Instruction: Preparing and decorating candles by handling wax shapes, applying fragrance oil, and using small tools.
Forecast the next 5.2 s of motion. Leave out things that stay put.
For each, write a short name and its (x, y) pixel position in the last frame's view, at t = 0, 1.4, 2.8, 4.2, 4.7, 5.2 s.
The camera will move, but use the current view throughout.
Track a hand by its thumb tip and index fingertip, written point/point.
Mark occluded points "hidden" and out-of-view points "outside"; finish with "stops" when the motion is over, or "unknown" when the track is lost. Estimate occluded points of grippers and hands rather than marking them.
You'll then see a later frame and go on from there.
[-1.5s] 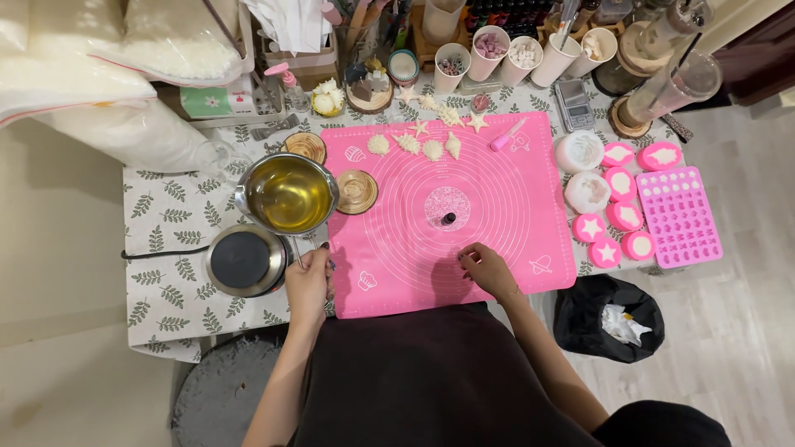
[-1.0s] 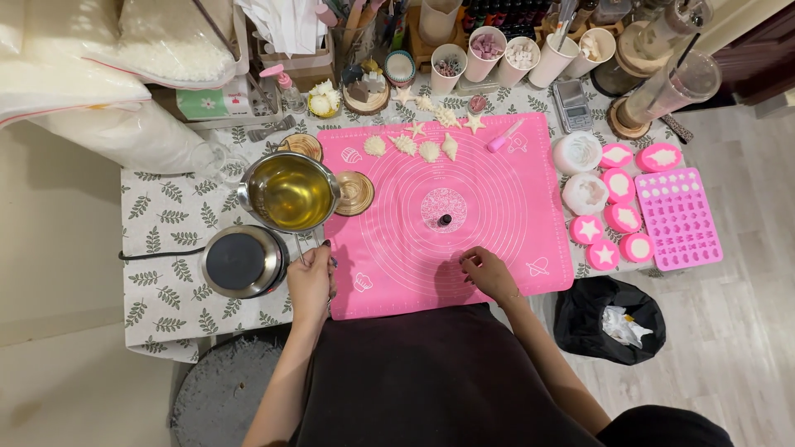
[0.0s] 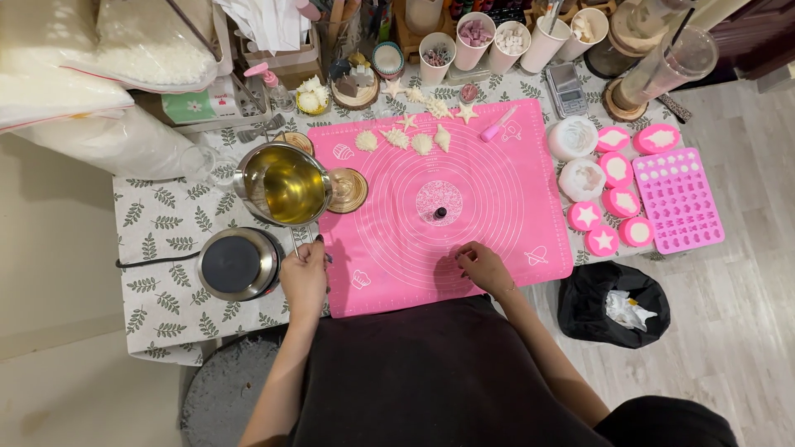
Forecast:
steel melting pot with wire handle: (282, 185) (283, 184) (282, 186) (281, 194) (273, 197) (282, 202)
white paper tissue: (267, 22) (267, 22) (267, 22) (267, 22) (267, 22) outside
right hand: (461, 259)/(459, 256) (457, 255)/(455, 253) (454, 254)/(453, 252) (487, 223)/(487, 221) (403, 105)/(401, 101) (260, 17)/(278, 32)

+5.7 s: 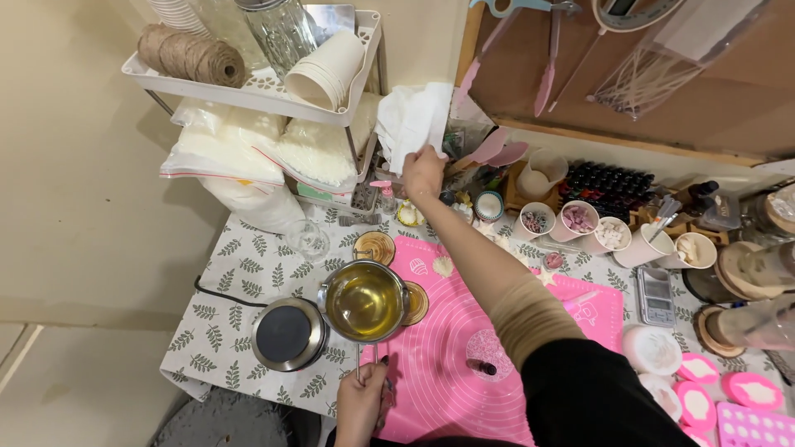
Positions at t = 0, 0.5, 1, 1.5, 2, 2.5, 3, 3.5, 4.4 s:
steel melting pot with wire handle: (364, 300) (365, 307) (364, 306) (365, 308) (349, 317) (331, 330) (297, 340) (257, 330) (290, 347)
white paper tissue: (415, 124) (437, 99) (515, 405) outside (449, 360) (382, 331) (321, 352) (392, 428) (432, 441)
left hand: (383, 364)/(386, 386) (384, 372)/(388, 392) (379, 372)/(381, 394) (380, 376)/(380, 399) (365, 391)/(364, 414) (347, 410)/(347, 432) (317, 417)/(317, 441) (273, 402)/(270, 423) (272, 425)/(273, 419)
right hand: (411, 153)/(415, 158) (466, 102)/(464, 99) (541, 383)/(524, 366) outside (461, 333)/(460, 329) (420, 299)/(399, 308) (365, 331)/(362, 329) (432, 407)/(425, 397) (467, 421)/(464, 405)

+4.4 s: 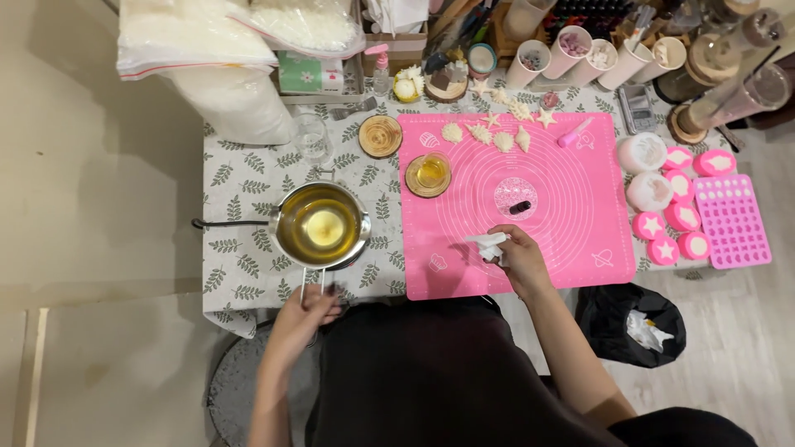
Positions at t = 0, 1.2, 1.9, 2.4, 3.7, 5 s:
steel melting pot with wire handle: (319, 225) (337, 212) stops
white paper tissue: (489, 246) (451, 236) (489, 188) (467, 190) hidden (511, 165)
small dark purple dropper bottle: (518, 209) (520, 211) (533, 173) (505, 182) (536, 153) (518, 158)
small black bottle cap: (527, 205) (526, 208) (523, 167) (494, 159) (485, 217) (521, 193)
left hand: (329, 294)/(326, 293) (449, 223)/(463, 212) (517, 170)/(514, 162) (494, 161)/(479, 149) (495, 217)/(479, 215) (500, 134)/(518, 121)
right hand: (498, 241)/(492, 232) (507, 213)/(515, 199) (543, 179)/(521, 179) (500, 195)/(503, 169) (553, 160)/(530, 145) (559, 160)/(553, 158)

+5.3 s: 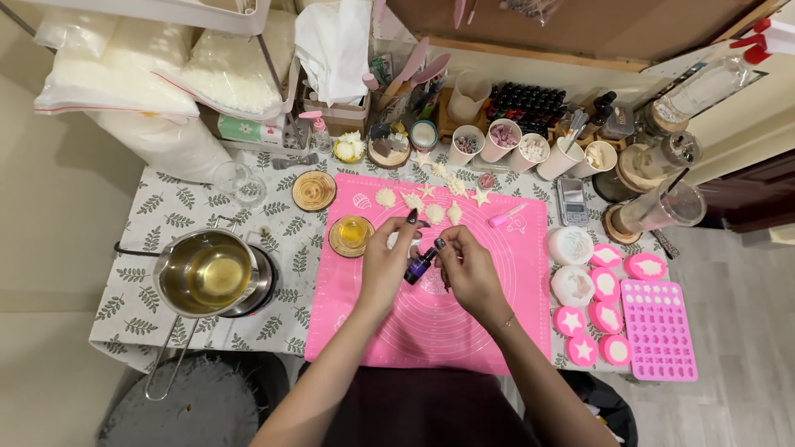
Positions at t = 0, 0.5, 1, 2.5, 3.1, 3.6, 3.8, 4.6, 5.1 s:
white paper tissue: (394, 241) (378, 239) (400, 236) (414, 228) (421, 232) (419, 227) (419, 226) (431, 237) (426, 266)
small dark purple dropper bottle: (419, 266) (406, 255) (415, 263) (440, 263) (451, 262) (410, 267) (400, 272) (439, 300) (419, 284)
left hand: (410, 221)/(421, 224) (401, 229)/(400, 224) (421, 230)/(419, 225) (357, 190)/(415, 181) (367, 189)/(429, 184) (363, 183)/(426, 178) (364, 184)/(426, 179) (384, 186)/(448, 189) (426, 242)/(443, 262)
right hand: (441, 245)/(438, 246) (431, 258)/(430, 254) (429, 277)/(430, 275) (442, 304)/(440, 311) (440, 305)/(438, 318) (433, 303)/(425, 324) (426, 303)/(420, 324) (435, 323)/(425, 342) (435, 297)/(432, 316)

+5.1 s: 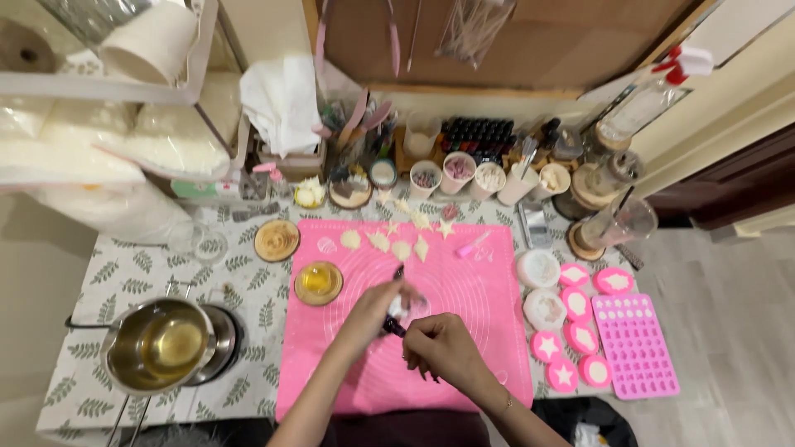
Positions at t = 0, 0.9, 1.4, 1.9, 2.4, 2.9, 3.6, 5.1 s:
white paper tissue: (399, 305) (378, 282) (360, 303) (353, 322) (361, 333) (367, 350) (373, 359) (385, 377)
small dark purple dropper bottle: (393, 327) (360, 288) (350, 297) (337, 323) (343, 329) (352, 334) (364, 336) (375, 353)
light blue handled clipper scissors: hidden outside outside (414, 421) outside (433, 362) (432, 370) (441, 365)
left hand: (395, 282)/(415, 299) (350, 268)/(365, 263) (327, 277)/(356, 266) (332, 302)/(349, 273) (335, 307)/(357, 291) (341, 304)/(371, 299) (357, 305)/(387, 301) (375, 323)/(402, 318)
right hand: (410, 339)/(409, 359) outside outside (423, 430)/(417, 421) outside/(394, 446) (444, 370)/(400, 337) (442, 396)/(413, 337) (463, 386)/(419, 337)

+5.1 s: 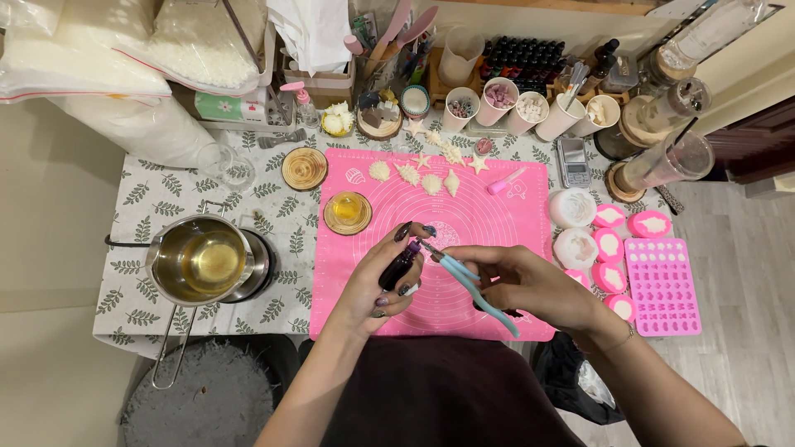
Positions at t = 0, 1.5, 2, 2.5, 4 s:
white paper tissue: (409, 289) (448, 275) (497, 265) (628, 331) (346, 304)
small dark purple dropper bottle: (399, 267) (438, 253) (498, 243) (634, 302) (325, 287)
light blue handled clipper scissors: (467, 281) (497, 267) (593, 327) (656, 403) (498, 273)
left hand: (399, 237)/(428, 234) (444, 222)/(478, 214) (495, 208)/(520, 241) (645, 271)/(629, 296) (310, 277)/(343, 273)
right hand: (488, 301)/(444, 254) (503, 307)/(504, 238) (577, 360)/(613, 314) (642, 403)/(669, 405) (462, 282)/(469, 269)

